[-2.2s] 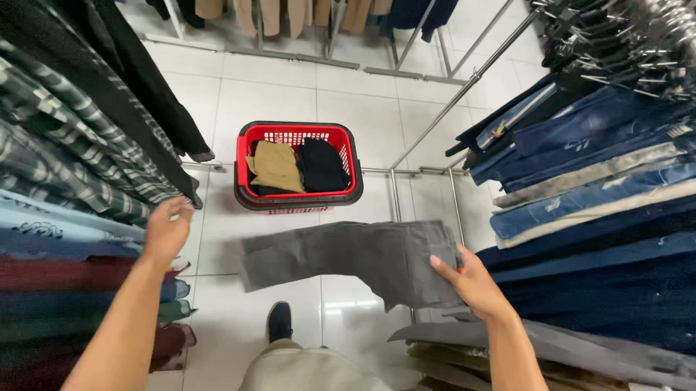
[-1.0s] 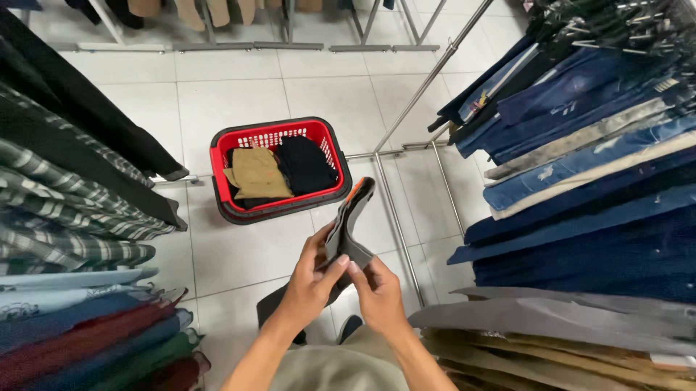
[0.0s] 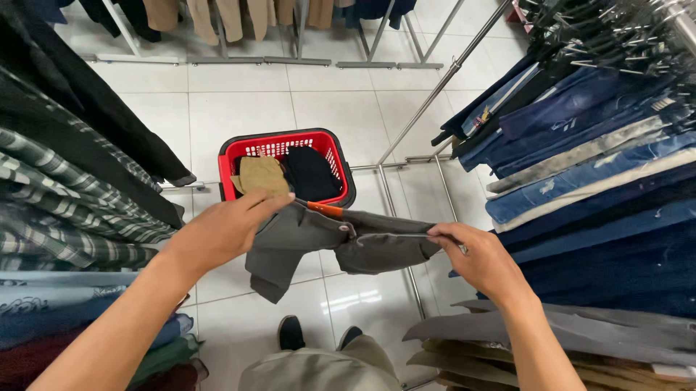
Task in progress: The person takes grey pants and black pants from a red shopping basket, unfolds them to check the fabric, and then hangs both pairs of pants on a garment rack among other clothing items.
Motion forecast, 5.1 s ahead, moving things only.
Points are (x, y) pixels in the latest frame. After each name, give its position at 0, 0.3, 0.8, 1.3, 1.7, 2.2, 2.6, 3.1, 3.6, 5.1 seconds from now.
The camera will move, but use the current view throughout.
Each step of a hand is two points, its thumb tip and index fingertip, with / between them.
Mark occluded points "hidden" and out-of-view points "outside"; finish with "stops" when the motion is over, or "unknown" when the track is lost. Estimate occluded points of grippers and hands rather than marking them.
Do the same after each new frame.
grey pants: (337, 237) (345, 236) (357, 243) (362, 253) (352, 251) (333, 260) (334, 268) (340, 222) (347, 313) (435, 354)
left hand: (254, 219)/(289, 201) (266, 215)/(287, 197) (265, 226)/(293, 226) (280, 232)/(280, 237) (300, 238)/(277, 226) (268, 233)/(279, 222) (272, 241)/(283, 233) (293, 182)/(300, 177) (312, 271)/(304, 264) (371, 290)/(396, 276)
right hand: (436, 238)/(431, 231) (445, 239)/(435, 232) (456, 237)/(446, 230) (441, 246)/(439, 242) (446, 252)/(446, 250) (431, 252)/(418, 247) (404, 277)/(402, 267) (427, 210)/(418, 197) (426, 295)/(417, 289) (542, 327)/(530, 305)

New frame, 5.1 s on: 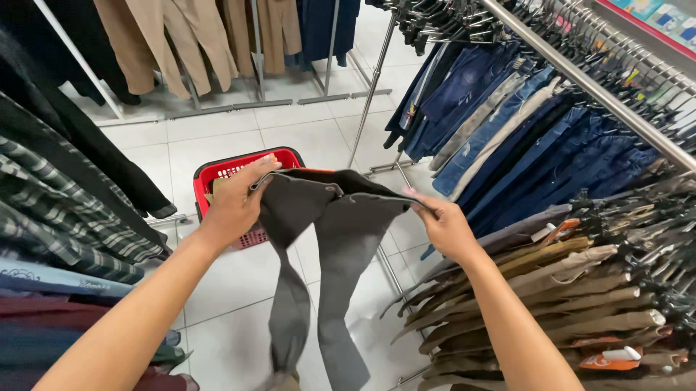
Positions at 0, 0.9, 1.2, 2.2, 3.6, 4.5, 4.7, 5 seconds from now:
grey pants: (332, 230) (322, 204) (337, 185) hidden (396, 122) (319, 184) (288, 198) (268, 215)
black and metal clip hanger: hidden hidden hidden (465, 27) (471, 17) (343, 168) (321, 187) (307, 196)
left hand: (269, 180)/(283, 165) (272, 181)/(282, 189) (291, 162)/(289, 166) unknown
right hand: (412, 203)/(403, 191) (389, 203)/(384, 214) (407, 176)/(403, 187) (432, 32)/(430, 30) (439, 21)/(424, 17) (317, 166)/(311, 160) (302, 181)/(300, 177) (292, 192)/(291, 187)

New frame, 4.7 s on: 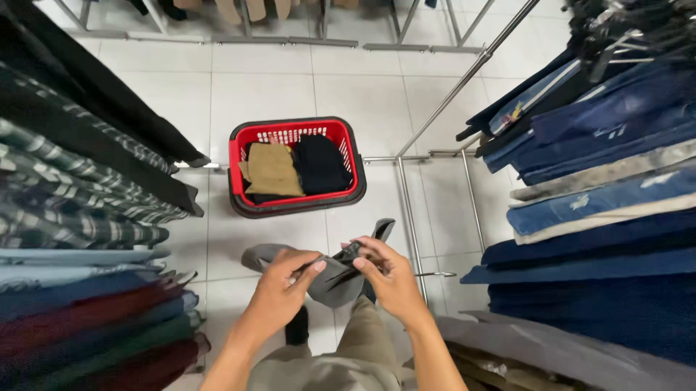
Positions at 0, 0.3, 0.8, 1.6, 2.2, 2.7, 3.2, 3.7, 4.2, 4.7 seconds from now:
grey pants: (332, 282) (301, 309) (298, 326) (319, 304) (316, 312) (291, 337) (266, 320) (265, 296) (288, 301) (298, 307)
black and metal clip hanger: (381, 272) (359, 293) (348, 301) (357, 298) (324, 304) (301, 347) (270, 289) (267, 263) (302, 266) (314, 269)
left hand: (322, 264)/(328, 265) (294, 293)/(300, 292) (286, 297)/(294, 289) (309, 324)/(308, 288) (294, 314)/(297, 292) (257, 341)/(266, 312) (176, 301)/(191, 283) (173, 282)/(186, 266) (204, 274)/(220, 259) (216, 280)/(238, 275)
right hand: (356, 260)/(354, 241) (340, 285)/(340, 264) (321, 291)/(318, 277) (319, 302)/(313, 282) (435, 315)/(420, 292) (327, 287)/(299, 269) (329, 276)/(324, 268) (353, 270)/(344, 269) (397, 264)/(374, 255) (378, 267)/(391, 256)

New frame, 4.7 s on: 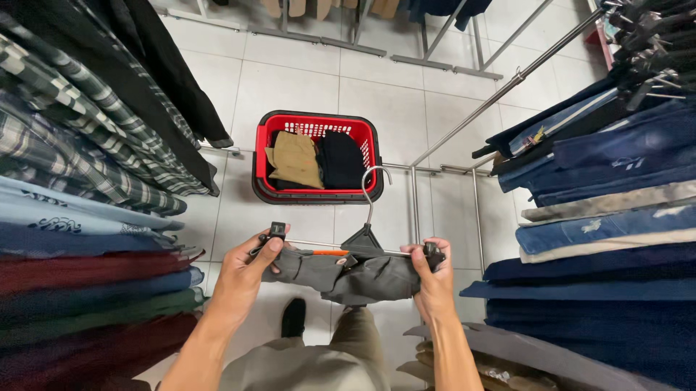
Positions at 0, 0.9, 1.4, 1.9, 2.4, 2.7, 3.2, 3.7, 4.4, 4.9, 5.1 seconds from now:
grey pants: (343, 278) (362, 276) (359, 278) (355, 276) (349, 276) (335, 281) (324, 290) (342, 294) (364, 304) stops
black and metal clip hanger: (361, 244) (363, 247) (368, 245) (367, 248) (361, 248) (346, 245) (318, 247) (317, 257) (310, 281) (312, 279) (299, 283)
left hand: (278, 239)/(293, 240) (309, 257)/(322, 262) (296, 254)/(304, 258) (287, 253)/(298, 245) (276, 257)/(289, 252) (262, 250)/(267, 238) (229, 251)/(239, 237) (282, 253)/(285, 231) (378, 284)/(385, 267) (373, 292)/(388, 259) (355, 293)/(380, 258)
right hand: (418, 252)/(427, 245) (416, 252)/(426, 242) (425, 254)/(439, 242) (428, 254)/(443, 245) (420, 253)/(435, 243) (403, 251)/(416, 242) (390, 286)/(396, 280) (394, 270)/(393, 277) (395, 307)/(390, 299) (390, 295)/(413, 287) (391, 299)/(387, 291)

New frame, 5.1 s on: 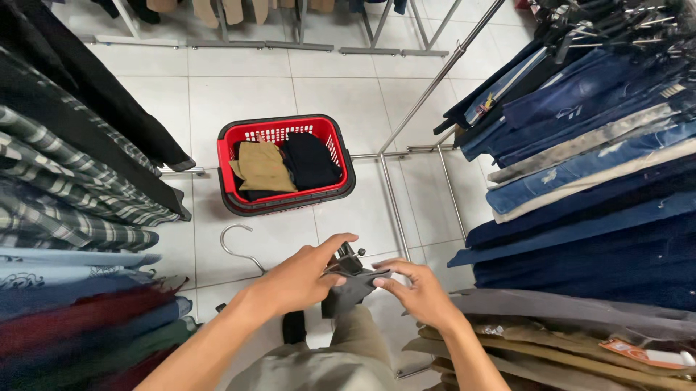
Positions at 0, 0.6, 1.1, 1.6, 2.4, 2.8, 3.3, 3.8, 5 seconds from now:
grey pants: (348, 293) (368, 312) (418, 388) outside outside outside outside outside outside
black and metal clip hanger: (283, 282) (297, 293) (347, 365) outside outside outside outside outside (404, 372)
left hand: (339, 280)/(358, 242) (361, 285)/(366, 267) (430, 355)/(427, 341) outside outside outside outside outside (313, 371)/(310, 376)
right hand: (376, 279)/(371, 273) (394, 291)/(384, 294) (449, 363)/(441, 367) outside outside outside outside outside outside

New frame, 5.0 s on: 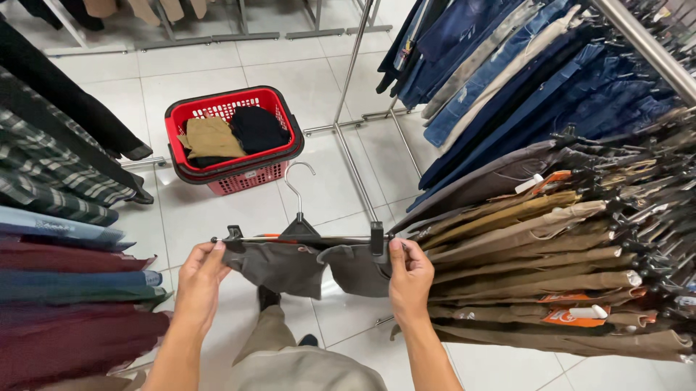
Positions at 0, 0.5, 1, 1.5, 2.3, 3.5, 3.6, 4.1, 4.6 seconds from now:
grey pants: (310, 268) (369, 297) (359, 280) (352, 257) (317, 204) (292, 151) (288, 133) (307, 97) (361, 51)
black and metal clip hanger: (300, 232) (318, 255) (313, 250) (302, 234) (269, 182) (298, 119) (298, 107) (329, 76) (394, 36)
left hand: (221, 244)/(220, 251) (379, 252)/(383, 234) (377, 243)/(383, 225) (359, 224)/(362, 210) (328, 175)/(330, 166) (242, 105)/(248, 108) (248, 98)/(254, 98) (283, 63)/(285, 61) (354, 20)/(353, 29)
right hand: (396, 242)/(388, 247) (398, 246)/(390, 245) (388, 235)/(384, 239) (378, 210)/(374, 216) (353, 163)/(348, 178) (377, 131)/(370, 135) (370, 115)/(377, 111) (338, 91)/(343, 92) (400, 48)/(405, 48)

